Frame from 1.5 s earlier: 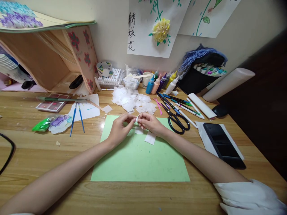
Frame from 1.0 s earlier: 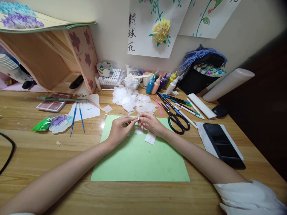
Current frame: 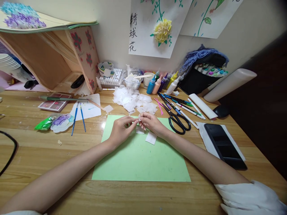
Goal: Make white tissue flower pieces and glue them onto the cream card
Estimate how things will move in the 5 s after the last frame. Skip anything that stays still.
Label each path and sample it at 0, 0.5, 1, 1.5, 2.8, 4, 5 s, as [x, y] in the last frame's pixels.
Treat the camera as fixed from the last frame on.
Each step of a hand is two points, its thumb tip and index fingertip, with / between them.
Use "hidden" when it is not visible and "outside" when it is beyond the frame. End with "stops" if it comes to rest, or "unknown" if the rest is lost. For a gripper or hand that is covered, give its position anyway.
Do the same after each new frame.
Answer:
small white tissue square stack: [139, 119] [137, 120] [134, 116] [136, 119] [136, 121] [134, 117] [135, 120]
left hand: [139, 122]/[141, 122] [135, 118]/[134, 124] [131, 116]/[130, 121] [134, 118]/[136, 121] [136, 122]/[135, 124] stops
right hand: [138, 118]/[140, 121] [141, 117]/[143, 119] [148, 111]/[149, 111] [138, 121]/[135, 117] [139, 122]/[135, 121] [149, 110]/[149, 107] [136, 123]/[132, 119]

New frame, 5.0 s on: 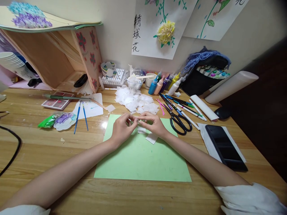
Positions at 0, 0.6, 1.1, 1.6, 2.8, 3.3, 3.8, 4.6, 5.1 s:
small white tissue square stack: [137, 120] [139, 121] [139, 121] [139, 119] [128, 118] [128, 118] [128, 118] hidden hidden
small white tissue square stack: [142, 130] [142, 130] [142, 130] [142, 130] hidden [140, 131] [139, 128] [141, 120] [141, 120]
right hand: [139, 122]/[134, 118] [139, 121]/[136, 121] [139, 120]/[137, 121] [142, 118]/[140, 119] [138, 128]/[138, 128] [142, 131]/[141, 129] [143, 129]/[143, 129] [142, 118]/[141, 120] [142, 119]/[142, 121]

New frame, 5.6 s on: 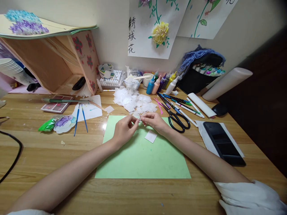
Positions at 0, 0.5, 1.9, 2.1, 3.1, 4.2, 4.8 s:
right hand: [141, 119]/[140, 120] [140, 120]/[141, 121] [140, 118]/[142, 119] [141, 117]/[143, 119] [140, 117]/[143, 118] [140, 120]/[142, 118] [143, 116]/[145, 115]

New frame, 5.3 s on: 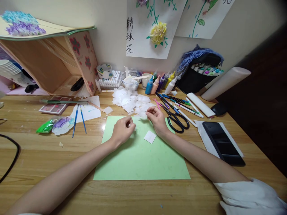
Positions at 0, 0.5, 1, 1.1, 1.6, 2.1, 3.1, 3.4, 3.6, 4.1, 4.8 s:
left hand: [132, 123]/[130, 126] [136, 121]/[135, 122] [135, 121]/[134, 124] [135, 121]/[134, 124] [135, 121]/[134, 124] [135, 121]/[134, 124] [135, 122]/[134, 125] [136, 122]/[135, 125] [139, 123]/[139, 125] [134, 123]/[134, 126] [126, 113]/[129, 112]
right hand: [145, 112]/[148, 111] [139, 119]/[140, 117] [138, 120]/[140, 117] [138, 121]/[140, 117] [138, 120]/[140, 117] [138, 120]/[140, 117] [138, 120]/[141, 116] [138, 120]/[141, 117] [139, 121]/[142, 118] [142, 119]/[145, 116] [137, 128]/[136, 125]

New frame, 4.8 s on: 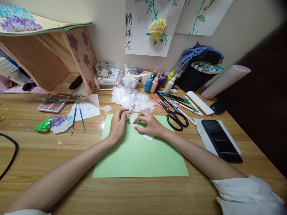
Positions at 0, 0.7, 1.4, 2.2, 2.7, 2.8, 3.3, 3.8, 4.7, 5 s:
left hand: [125, 112]/[128, 110] [136, 120]/[135, 121] [135, 120]/[135, 121] [136, 121]/[136, 121] [134, 118]/[133, 121] [134, 118]/[133, 120] [136, 118]/[135, 121] [135, 119]/[133, 122] [135, 122]/[132, 125] [135, 122]/[133, 125]
right hand: [137, 126]/[135, 123] [138, 117]/[140, 117] [138, 118]/[140, 119] [138, 118]/[139, 119] [137, 117]/[135, 116] [137, 117]/[135, 116] [137, 117]/[137, 118] [137, 117]/[137, 119] [137, 120]/[137, 122] [137, 120]/[137, 121]

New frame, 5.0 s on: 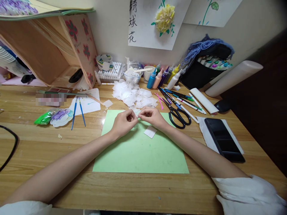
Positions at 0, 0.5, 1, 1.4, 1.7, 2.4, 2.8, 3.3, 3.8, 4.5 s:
left hand: [137, 118]/[134, 121] [137, 116]/[136, 118] [137, 116]/[136, 118] [138, 117]/[136, 119] [137, 117]/[136, 119] [138, 116]/[137, 116] [135, 111]/[134, 114] [138, 115]/[137, 112] [137, 114]/[137, 114] [136, 114]/[136, 115]

